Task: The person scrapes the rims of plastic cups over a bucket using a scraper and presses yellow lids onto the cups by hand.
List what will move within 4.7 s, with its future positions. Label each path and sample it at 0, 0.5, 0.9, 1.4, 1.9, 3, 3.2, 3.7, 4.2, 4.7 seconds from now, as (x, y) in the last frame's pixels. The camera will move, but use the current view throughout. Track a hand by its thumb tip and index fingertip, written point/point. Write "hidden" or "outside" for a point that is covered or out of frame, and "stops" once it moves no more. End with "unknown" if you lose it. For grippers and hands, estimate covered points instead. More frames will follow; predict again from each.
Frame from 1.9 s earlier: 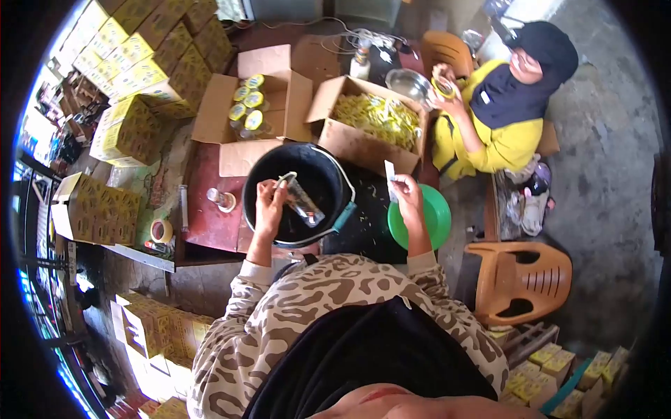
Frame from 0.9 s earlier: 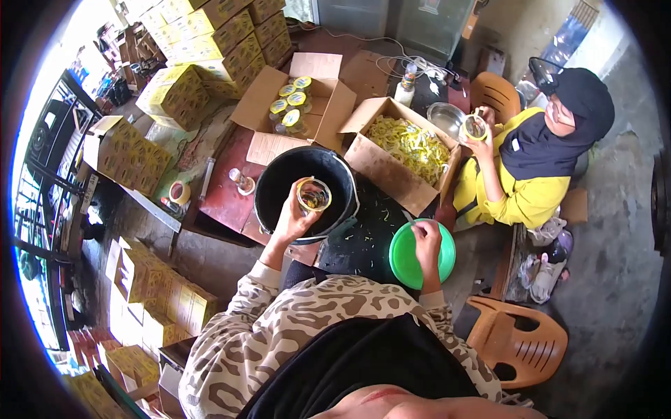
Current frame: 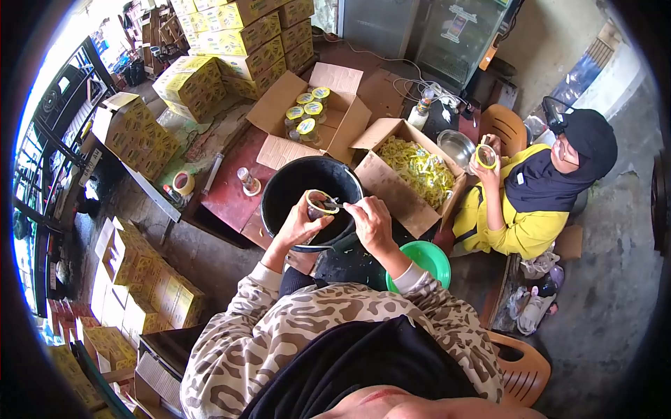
clear plastic cup with yellow rim: (320, 206) (317, 217) (319, 216) (316, 209) (332, 208) (330, 199) (331, 200) (318, 187) stops
flat metal scraper blade: (338, 204) (339, 204) (339, 207) (347, 196) (354, 205) (354, 204) (363, 203) (350, 208) (349, 209) (343, 205)
left hand: (329, 218)/(325, 199) (325, 219)/(323, 206) (323, 220)/(325, 209) (321, 216)/(320, 193) (337, 220)/(330, 189) (316, 203)/(318, 198) (308, 198)/(314, 196) (307, 197)/(313, 201) (310, 201)/(318, 203) (308, 203)/(316, 208)
right hand: (352, 211)/(347, 204) (349, 209)/(345, 205) (349, 213)/(345, 209) (353, 204)/(356, 201) (354, 209)/(357, 204) (359, 211)/(361, 207) (368, 210)/(371, 206) (358, 219)/(358, 214) (355, 222)/(354, 214) (345, 213)/(345, 209)

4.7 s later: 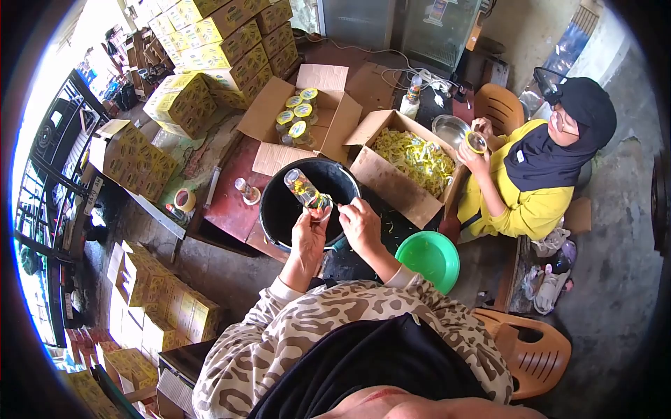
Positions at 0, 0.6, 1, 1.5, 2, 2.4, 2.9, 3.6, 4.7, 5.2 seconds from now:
clear plastic cup with yellow rim: (308, 193) (297, 198) (310, 209) (300, 209) (301, 211) (301, 207) (311, 213) (321, 224) (331, 228) (327, 226)
flat metal scraper blade: (339, 205) (339, 204) (341, 209) (340, 213) (339, 204) (335, 212) (339, 212) (344, 212) (415, 267) (408, 222)
left hand: (305, 207)/(312, 211) (296, 207)/(307, 200) (312, 213)/(320, 209) (305, 209)/(314, 204) (307, 209)/(311, 204) (304, 207)/(313, 203) (313, 210)/(322, 206) (306, 213)/(315, 210) (308, 214)/(313, 212) (318, 222)/(314, 220)
right hand: (341, 213)/(341, 209) (347, 214)/(348, 211) (343, 213)/(344, 212) (345, 222)/(344, 215) (347, 214)/(348, 213) (340, 221)/(340, 215) (340, 217)/(339, 210) (343, 223)/(347, 218) (420, 274)/(420, 270) (407, 233)/(412, 228)

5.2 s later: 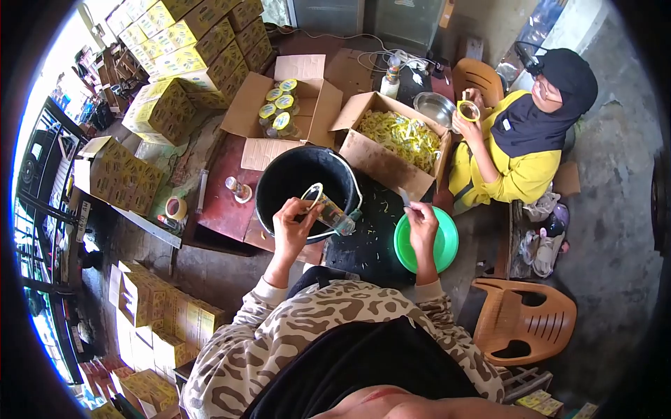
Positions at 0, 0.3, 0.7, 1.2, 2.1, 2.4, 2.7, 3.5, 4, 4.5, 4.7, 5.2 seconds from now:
clear plastic cup with yellow rim: (328, 211) (297, 193) (282, 184) (286, 198) (280, 177) (282, 179) (284, 180) (279, 179) (285, 182) (291, 180) stops
flat metal scraper blade: (405, 198) (326, 189) (298, 190) (301, 196) (292, 184) (295, 186) (305, 185) (295, 183) (297, 186) (313, 178) (300, 183) (300, 184)
left hand: (318, 208)/(315, 206) (302, 203)/(300, 197) (290, 195)/(286, 188) (285, 199)/(284, 193) (284, 188)/(285, 180) (286, 191)/(289, 186) (287, 193)/(289, 188) (285, 187)/(286, 182) (288, 187)/(289, 182) (290, 191)/(291, 185) (291, 191)/(291, 184) (294, 193)/(296, 186)
right hand: (405, 209)/(410, 203) (339, 202)/(337, 196) (305, 201)/(303, 199) (306, 204)/(305, 199) (299, 198)/(296, 190) (300, 199)/(298, 192) (308, 198)/(308, 194) (297, 194)/(297, 187) (298, 193)/(299, 190) (313, 190)/(315, 186) (302, 195)/(302, 189) (302, 194)/(301, 187)

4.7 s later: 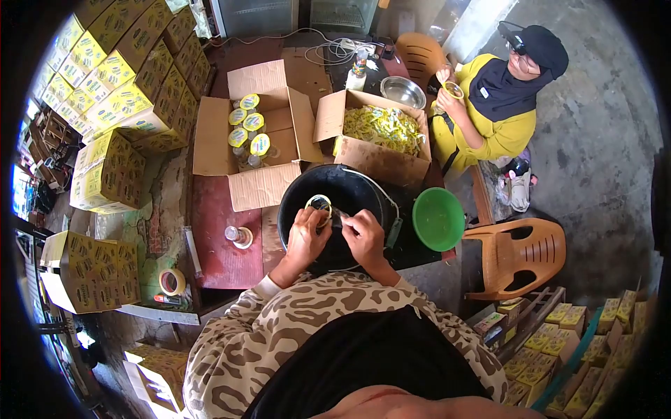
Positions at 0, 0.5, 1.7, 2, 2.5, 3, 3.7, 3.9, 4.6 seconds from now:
clear plastic cup with yellow rim: (320, 212) (324, 215) (330, 213) (336, 218) (328, 210) (326, 212) (326, 210) (325, 212) (321, 222)
left hand: (327, 224)/(326, 216) (331, 225)/(331, 216) (334, 223)/(335, 218) (339, 231)/(340, 225) (329, 227)/(336, 217) (331, 228)/(328, 209) (329, 224)/(324, 200) (334, 225)/(325, 201) (333, 231)/(327, 215)
right hand: (345, 223)/(345, 219) (343, 223)/(342, 217) (350, 219)/(353, 219) (351, 212)/(353, 211) (348, 219)/(348, 212) (345, 224)/(344, 217) (361, 216)/(358, 211) (358, 217)/(355, 212) (355, 218)/(354, 216)

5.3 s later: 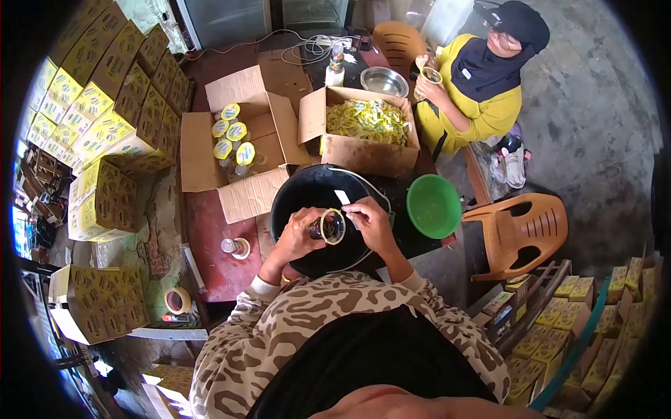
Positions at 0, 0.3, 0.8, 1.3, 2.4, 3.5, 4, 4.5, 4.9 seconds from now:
clear plastic cup with yellow rim: (328, 226) (332, 232) (327, 228) (322, 235) (305, 226) stops
flat metal scraper blade: (344, 200) (346, 208) (379, 211) (434, 208) (432, 200) (434, 209) (433, 208) stops
left hand: (325, 242)/(329, 214) (325, 249)/(333, 220) (324, 244)/(327, 215) (327, 247)/(320, 225) (310, 234)/(293, 216) stops
right hand: (351, 214)/(347, 209) (346, 222)/(348, 215) (370, 216)/(374, 214) (426, 209)/(428, 208) (425, 197)/(428, 190) (404, 200)/(408, 199) (404, 150)/(398, 139) (423, 213)/(425, 202) (426, 215)/(429, 208)

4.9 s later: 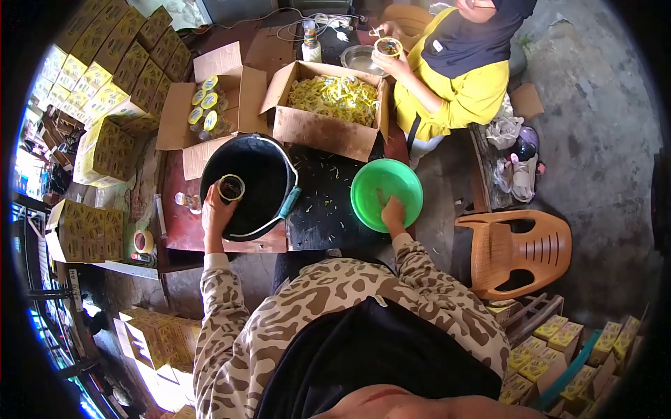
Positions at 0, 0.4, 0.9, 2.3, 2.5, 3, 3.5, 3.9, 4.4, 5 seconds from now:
clear plastic cup with yellow rim: (231, 190) (231, 189) (231, 189) (228, 178) (233, 180) (228, 175) (228, 182) (224, 186) (234, 192) (238, 189)
flat metal scraper blade: (382, 197) (378, 198) (373, 198) (219, 185) (230, 181) (243, 180) (227, 184) (214, 195) (232, 192) (242, 178)
left hand: (237, 198)/(221, 180) (237, 197)/(220, 179) (239, 197)/(220, 178) (239, 187)/(211, 163) (245, 192)/(221, 166) (242, 185)/(217, 160) (240, 195)/(216, 168) (232, 197)/(210, 169) (240, 203)/(222, 176) (248, 202)/(232, 173)
right hand: (384, 205)/(390, 198) (386, 206)/(387, 203) (375, 204)/(381, 202) (249, 197)/(243, 188) (252, 190)/(249, 185) (258, 182)/(260, 179) (252, 193)/(249, 187) (246, 206)/(238, 197) (254, 200)/(248, 193) (262, 188)/(258, 183)

